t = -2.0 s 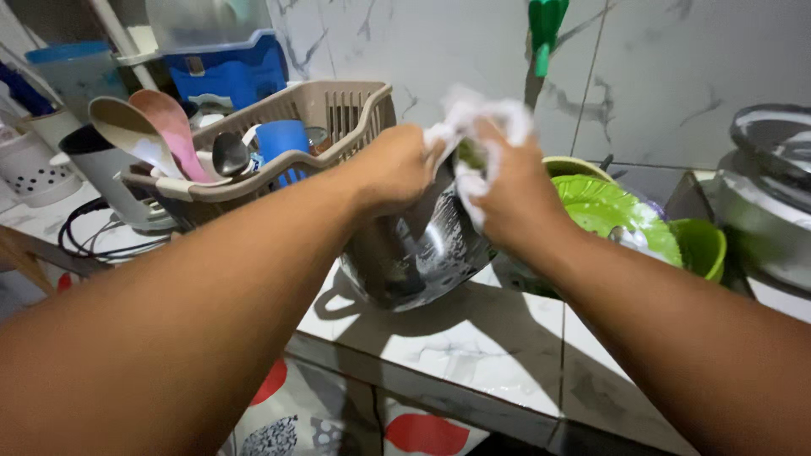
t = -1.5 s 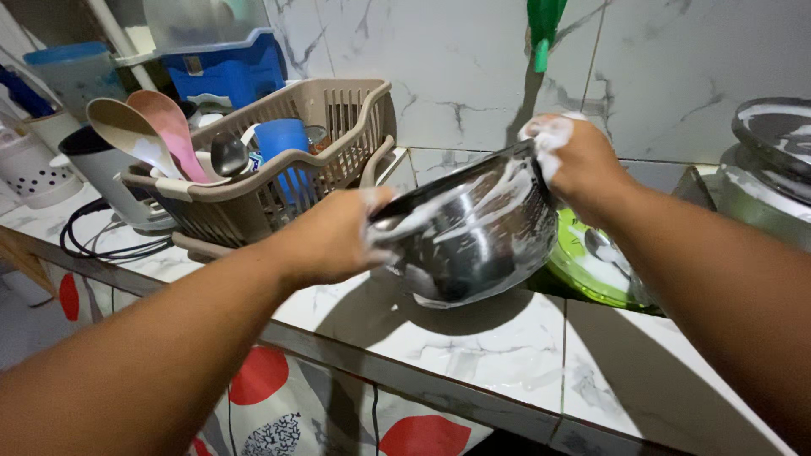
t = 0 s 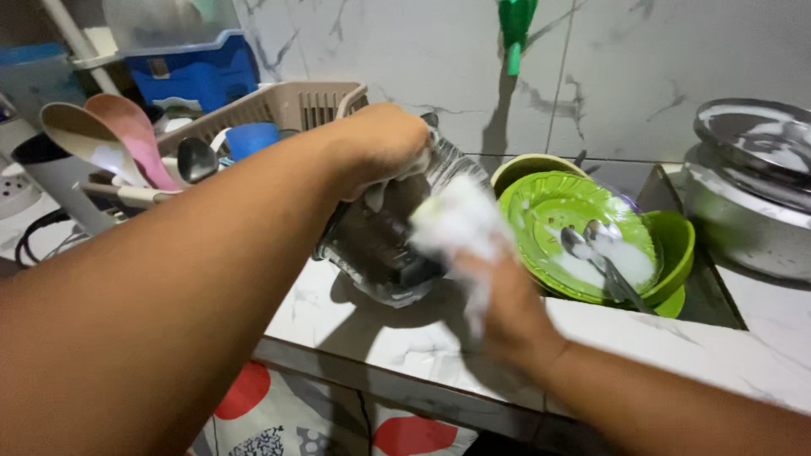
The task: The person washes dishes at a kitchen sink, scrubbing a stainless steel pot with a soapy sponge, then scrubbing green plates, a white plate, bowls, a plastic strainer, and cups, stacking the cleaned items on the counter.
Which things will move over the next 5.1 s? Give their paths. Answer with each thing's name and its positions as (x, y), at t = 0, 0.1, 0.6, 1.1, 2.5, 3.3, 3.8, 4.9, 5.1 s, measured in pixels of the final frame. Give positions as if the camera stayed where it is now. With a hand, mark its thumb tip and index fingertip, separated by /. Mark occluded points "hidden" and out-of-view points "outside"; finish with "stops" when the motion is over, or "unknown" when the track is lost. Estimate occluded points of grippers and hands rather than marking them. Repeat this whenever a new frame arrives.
stainless steel pot: (393, 228) (401, 231) (405, 228) (406, 223) (427, 247) (398, 233) (400, 230) (412, 230) (412, 232)
soapy yellow-green sponge: (446, 215) (480, 178) (464, 166) (480, 158) (495, 158) (471, 168) (469, 166) (489, 172) (500, 184)
left hand: (412, 168)/(409, 175) (415, 172)/(412, 180) (413, 178)/(411, 185) (409, 179)/(406, 187) (382, 263)/(389, 239) (397, 135)/(387, 153) (410, 127)/(398, 148) (418, 127)/(404, 154) (420, 126)/(407, 154)
right hand: (485, 262)/(474, 221) (505, 235)/(483, 192) (482, 197)/(459, 185) (488, 200)/(466, 174) (477, 190)/(472, 165) (473, 161)/(453, 161) (486, 190)/(464, 181) (497, 190)/(476, 174) (487, 182)/(468, 172)

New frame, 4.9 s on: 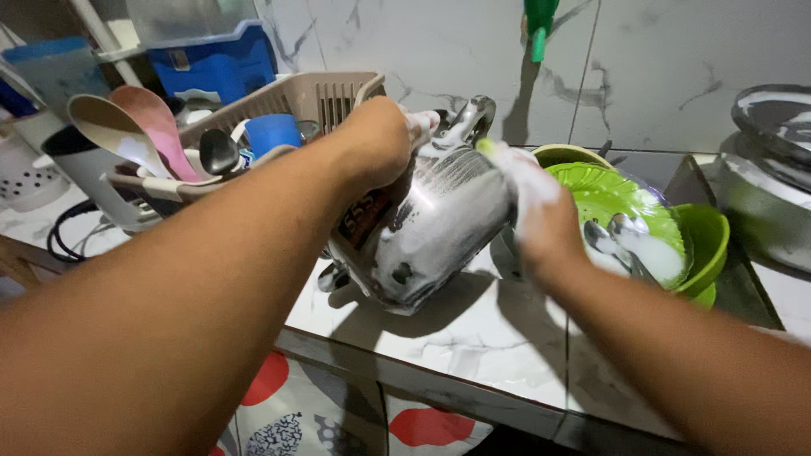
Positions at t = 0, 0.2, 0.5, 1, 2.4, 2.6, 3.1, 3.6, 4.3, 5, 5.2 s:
stainless steel pot: (421, 218) (421, 220) (399, 221) (400, 232) (424, 220) (433, 221) (436, 220) (406, 221) (432, 211) (436, 217) (412, 219)
soapy yellow-green sponge: (499, 157) (511, 170) (454, 150) (445, 147) (458, 119) (482, 119) (490, 115) (460, 163) (510, 161) (508, 160) (472, 134)
left hand: (426, 113)/(412, 141) (428, 111)/(416, 141) (404, 124)/(408, 149) (413, 120)/(399, 161) (426, 141)/(421, 154) (434, 144)/(429, 156) (390, 263)/(400, 215) (403, 153)/(396, 155) (402, 144)/(402, 149) (417, 152)/(411, 156) (412, 147)/(404, 154)
right hand: (508, 176)/(487, 160) (497, 168)/(477, 158) (460, 197)/(444, 172) (468, 192)/(456, 177) (477, 143)/(452, 118) (487, 146)/(469, 121) (497, 135)/(481, 115) (480, 182)/(471, 151) (523, 193)/(506, 183) (493, 144)/(478, 158) (477, 137)/(462, 133)

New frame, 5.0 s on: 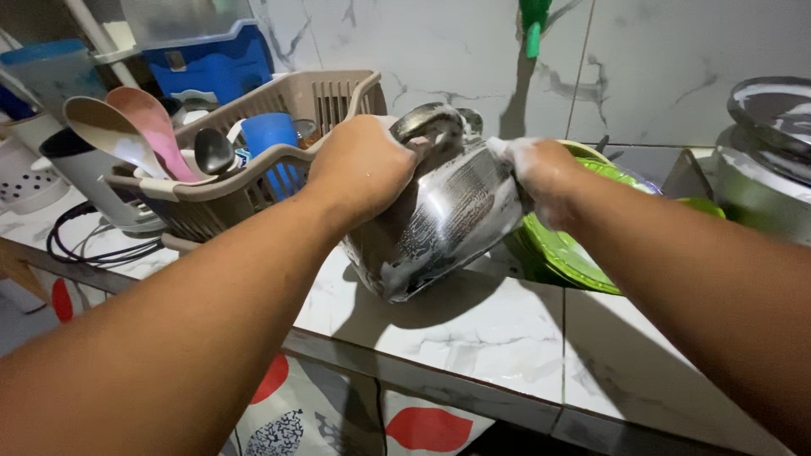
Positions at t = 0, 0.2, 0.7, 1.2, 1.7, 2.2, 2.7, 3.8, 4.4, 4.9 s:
stainless steel pot: (437, 213) (414, 215) (405, 218) (440, 209) (408, 229) (408, 227) (419, 239) (432, 201) (423, 198) (423, 198)
soapy yellow-green sponge: (509, 155) (473, 129) (458, 165) (515, 145) (462, 165) (468, 151) (486, 150) (606, 224) (556, 216) (528, 231)
left hand: (417, 148)/(411, 152) (412, 143)/(404, 149) (418, 142)/(406, 155) (403, 179)/(404, 181) (427, 121)/(411, 150) (435, 118)/(418, 151) (451, 212)/(441, 179) (455, 239)/(460, 225) (540, 378)/(551, 329) (415, 264)/(405, 275)
right hand: (494, 139)/(479, 153) (478, 131)/(463, 127) (469, 191)/(455, 158) (502, 163)/(494, 163) (464, 211)/(451, 187) (465, 208)/(457, 169) (487, 170)/(469, 144) (625, 205)/(611, 190) (571, 202)/(561, 196) (549, 214)/(542, 210)

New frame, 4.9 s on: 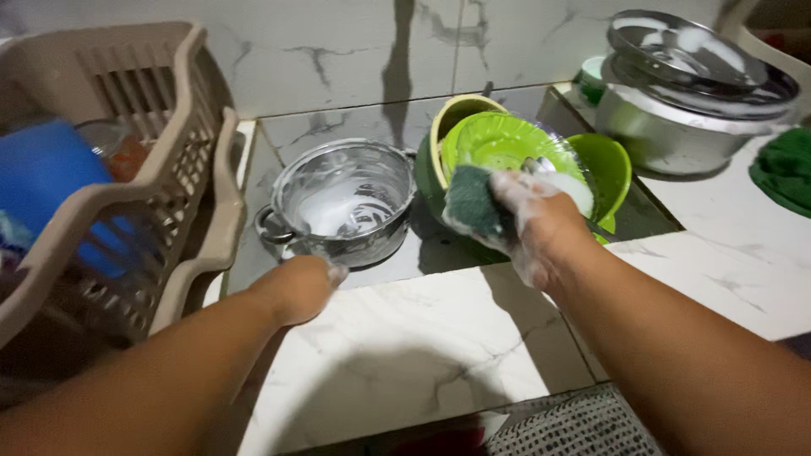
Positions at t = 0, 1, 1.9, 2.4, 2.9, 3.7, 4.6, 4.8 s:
soapy yellow-green sponge: (476, 203) (628, 173) (481, 105) (473, 109) (490, 78) (532, 164) (469, 142) (455, 163)
bunch of metal spoons: (539, 168) (527, 203) (467, 163) (472, 132) (450, 131) hidden (343, 192) (343, 192)
clear glass plate: (517, 165) (517, 165) (517, 165) (517, 165) (517, 165) (502, 181) (529, 163) (487, 142)
left hand: (347, 271)/(334, 285) (508, 201)/(501, 199) (465, 189)/(464, 191) (464, 169)/(461, 174) (454, 133)/(450, 142) (425, 139)/(419, 139) (484, 168)/(474, 131) (450, 148)/(443, 110)
right hand: (498, 180)/(484, 175) (642, 153)/(629, 148) (463, 91)/(467, 91) (472, 85)/(471, 99) (454, 66)/(455, 74) (518, 135)/(520, 136) (484, 152)/(469, 163) (489, 166)/(474, 178)

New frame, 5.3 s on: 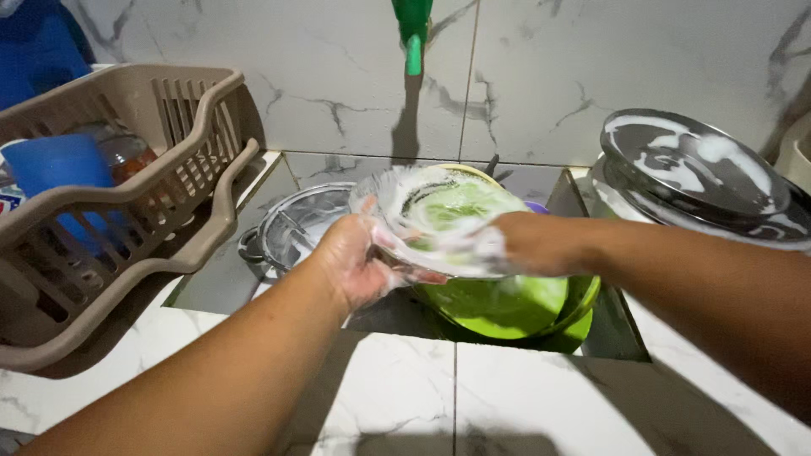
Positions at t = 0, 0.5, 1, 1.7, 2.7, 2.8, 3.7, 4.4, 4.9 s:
soapy yellow-green sponge: (471, 243) (476, 187) (545, 185) (436, 204) (387, 237) (412, 238) (596, 242) (603, 248) (535, 225)
clear glass plate: (441, 222) (473, 204) (451, 206) (362, 201) (297, 222) (300, 222) (350, 195) stops
green plastic plate: (488, 276) (488, 276) (488, 276) (488, 276) (488, 276) (488, 276) (510, 264) (504, 263) (492, 247)
left hand: (406, 238)/(440, 197) (431, 157)/(459, 173) (374, 161)/(392, 175) (327, 158)/(345, 158) (316, 254)/(313, 248) (305, 260)/(313, 255) (458, 237)/(442, 188) (453, 223)/(434, 199) (452, 201)/(452, 198)
right hand: (490, 267)/(464, 253) (483, 228)/(449, 200) (536, 180)/(539, 164) (397, 222)/(394, 207) (402, 213)/(375, 230) (425, 211)/(401, 225) (631, 226)/(587, 227) (635, 219)/(588, 227) (539, 219)/(525, 205)

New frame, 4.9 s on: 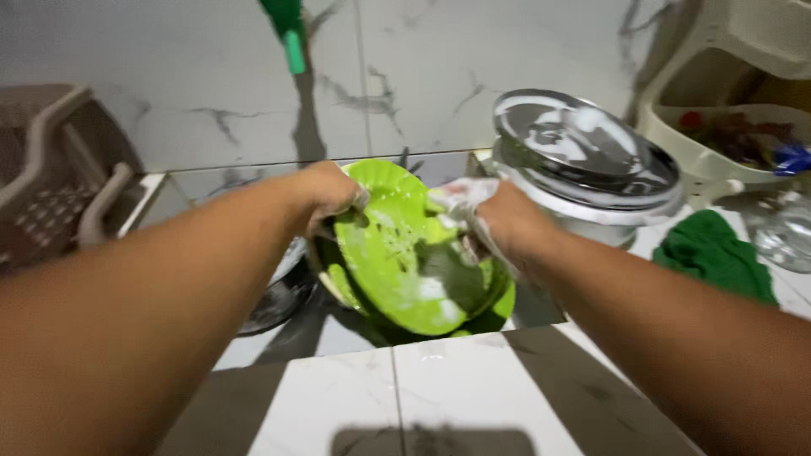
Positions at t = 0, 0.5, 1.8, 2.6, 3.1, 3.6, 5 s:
soapy yellow-green sponge: (446, 215) (347, 242) (392, 78) (297, 231) (172, 111) (118, 121) (442, 230)
green plastic plate: (403, 248) (346, 258) (308, 201) (151, 226) (196, 272) (194, 277) (214, 239)
green plastic plate: hidden (398, 286) (398, 286) (398, 286) (398, 286) (398, 286) (411, 262)
left hand: (364, 204)/(363, 200) (340, 265)/(375, 228) (188, 213)/(230, 230) (75, 199)/(114, 194) (157, 214)/(167, 206) (114, 200)/(140, 195) (348, 228)/(340, 209)
right hand: (448, 210)/(433, 197) (353, 254)/(338, 253) (348, 97)/(350, 94) (292, 220)/(276, 197) (179, 143)/(163, 138) (151, 112)/(134, 115) (450, 209)/(424, 207)

